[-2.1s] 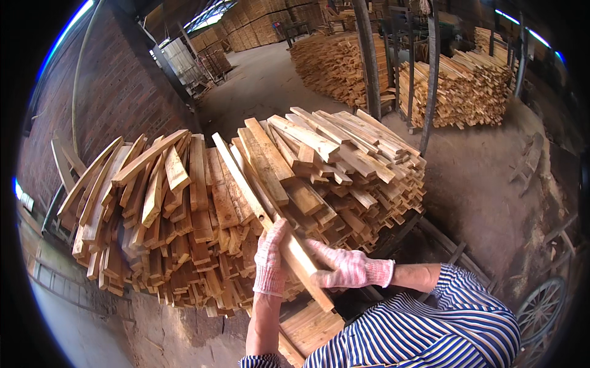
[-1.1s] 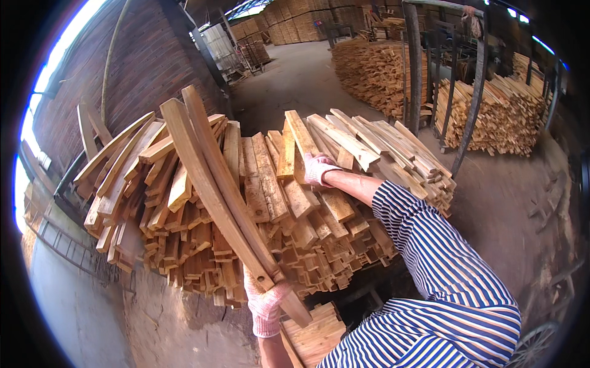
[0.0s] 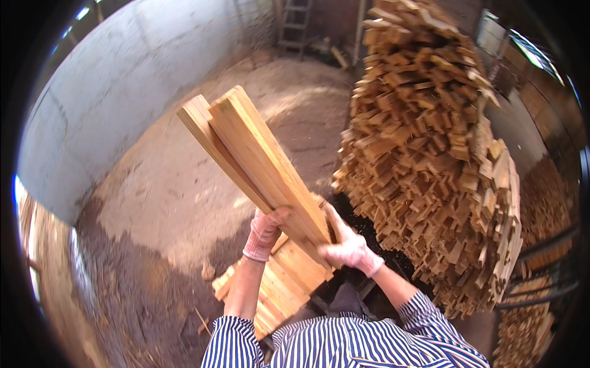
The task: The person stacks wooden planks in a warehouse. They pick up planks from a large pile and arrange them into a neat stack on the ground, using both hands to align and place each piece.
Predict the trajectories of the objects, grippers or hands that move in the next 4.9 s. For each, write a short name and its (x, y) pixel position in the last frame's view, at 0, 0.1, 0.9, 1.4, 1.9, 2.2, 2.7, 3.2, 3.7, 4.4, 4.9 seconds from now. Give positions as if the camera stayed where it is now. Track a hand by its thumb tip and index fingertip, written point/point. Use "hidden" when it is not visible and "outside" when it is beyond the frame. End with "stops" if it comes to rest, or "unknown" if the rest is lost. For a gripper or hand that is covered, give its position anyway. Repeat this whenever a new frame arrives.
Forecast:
bundle of wooden planks: (267, 179) (257, 210) (320, 290) (318, 306) (304, 310) (302, 297) (328, 256) stops
bundle of wooden planks: hidden hidden hidden hidden hidden hidden hidden (467, 89) (476, 77) (468, 93) (466, 82)
left hand: (285, 211)/(284, 194) (281, 238)/(276, 222) (288, 267)/(282, 258) (271, 319)/(264, 311) (276, 318)/(271, 309) (287, 303)/(278, 294) (331, 241)/(327, 232) (462, 41)/(454, 20) (492, 90)/(474, 74) (468, 61)/(454, 55) (467, 57)/(449, 57)
right hand: (320, 253)/(328, 205) (290, 245)/(285, 206) (299, 269)/(291, 260) (337, 255)/(330, 254) (328, 264)/(327, 264) (325, 284)/(317, 268) (416, 224)/(441, 202) (490, 98)/(484, 95) (486, 73)/(476, 69) (478, 87)/(471, 82) (485, 80)/(478, 84)

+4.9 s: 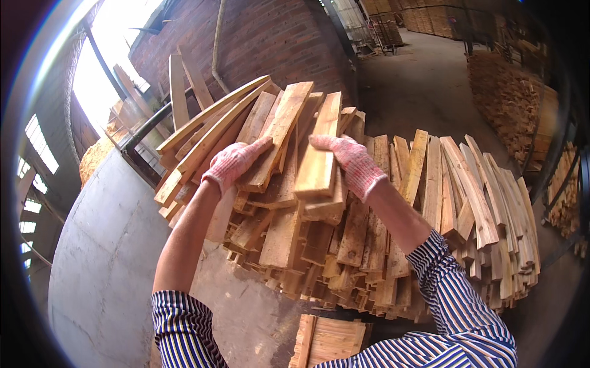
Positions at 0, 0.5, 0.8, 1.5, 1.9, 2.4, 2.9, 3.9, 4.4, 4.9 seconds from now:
bundle of wooden planks: (309, 152) (325, 147) (358, 203) (386, 311) (322, 357) outside outside outside hidden hidden
left hand: (268, 138)/(262, 152) (322, 132)/(317, 140) (387, 222)/(344, 205) outside/(361, 342) outside outside outside outside outside (135, 203)/(139, 191)
right hand: (310, 140)/(319, 142) (332, 136)/(324, 141) (387, 224)/(363, 214) (411, 316)/(400, 305) outside outside outside outside (322, 355)/(339, 316) (217, 106)/(236, 96)

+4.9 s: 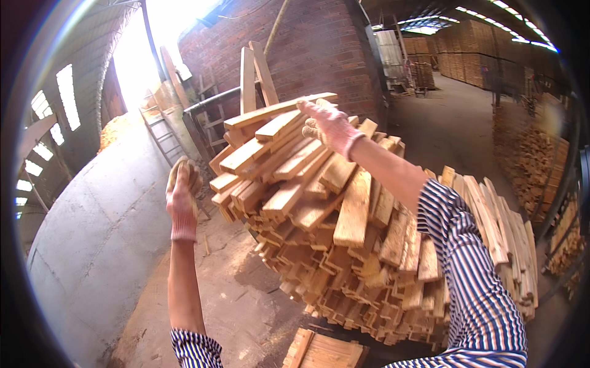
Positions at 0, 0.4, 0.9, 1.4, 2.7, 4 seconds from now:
bundle of wooden planks: (281, 118) (270, 125) (284, 129) (282, 130) (273, 124) (322, 316)
left hand: (181, 167)/(185, 160) (229, 120)/(223, 124) (251, 80)/(238, 80) (261, 85)/(248, 84) (253, 120)/(264, 114) outside/(329, 359)
right hand: (301, 103)/(309, 102) (286, 107)/(308, 125) (290, 131)/(295, 127) (281, 122)/(302, 136) (297, 109)/(294, 117) outside/(344, 339)

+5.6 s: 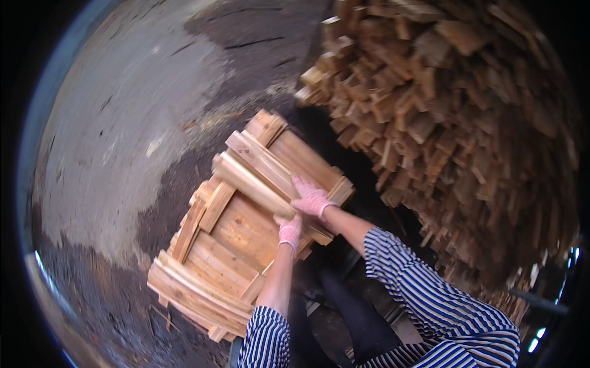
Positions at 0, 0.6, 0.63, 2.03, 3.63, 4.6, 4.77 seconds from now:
bundle of wooden planks: (272, 184) (285, 191) stops
bundle of wooden planks: hidden hidden hidden hidden (505, 365) (285, 294) (266, 273)
left hand: (300, 219)/(283, 220) (311, 233)/(303, 238) (311, 219)/(302, 223) unknown
right hand: (285, 215)/(291, 185) (507, 308)/(499, 238) (545, 298)/(534, 220) unknown

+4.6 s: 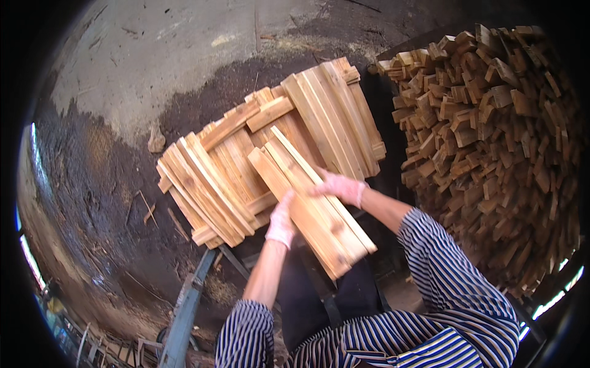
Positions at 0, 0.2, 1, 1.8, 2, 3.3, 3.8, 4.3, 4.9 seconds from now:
bundle of wooden planks: (309, 202) (296, 178) (278, 123) stops
bundle of wooden planks: hidden hidden (558, 251) (552, 239) (543, 241) (540, 239) (534, 273) (510, 293) (486, 312)
left hand: (290, 188)/(293, 184) (303, 188)/(288, 179) (325, 177)/(315, 184) (567, 237)/(574, 217) (546, 233)/(548, 216) (550, 233)/(547, 223) (537, 289)/(543, 269) (512, 318)/(511, 297) (480, 337)/(483, 311)
right hand: (306, 193)/(307, 170) (315, 192)/(313, 156) (435, 267)/(451, 239) (543, 247)/(536, 242) (538, 259)/(532, 254) (537, 259)/(535, 242) (526, 296)/(526, 276) (498, 332)/(498, 311) outside/(467, 337)

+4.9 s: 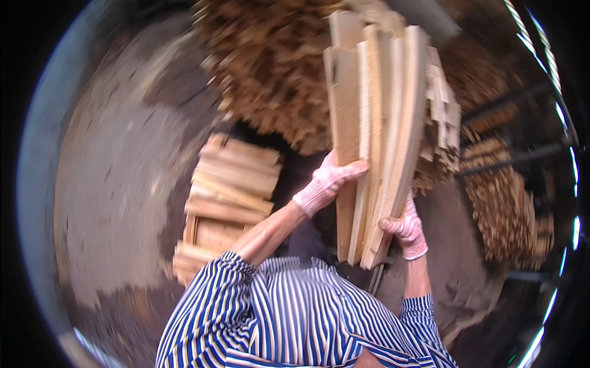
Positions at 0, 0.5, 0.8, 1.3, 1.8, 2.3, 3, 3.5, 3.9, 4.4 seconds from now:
bundle of wooden planks: (194, 262) (194, 262) (194, 262) (194, 262) (194, 262) (216, 266) hidden hidden hidden hidden
bundle of wooden planks: (376, 147) (249, 144) (245, 187) (224, 199) (234, 200) stops
left hand: (359, 165)/(356, 151) (248, 198)/(226, 179) (224, 201)/(221, 192) (216, 217)/(223, 205) (219, 248)/(208, 261) (206, 271)/(204, 267) (210, 277)/(207, 286) (204, 286)/(206, 285) (212, 280)/(206, 287) (208, 282)/(201, 283)
right hand: (382, 226)/(395, 178) (245, 192)/(241, 178) (232, 197)/(227, 178) (222, 202)/(226, 183) (220, 225)/(213, 207) (214, 260)/(208, 243) (219, 273)/(209, 258) (217, 291)/(205, 281) (218, 270)/(206, 261) (210, 251)/(201, 241)

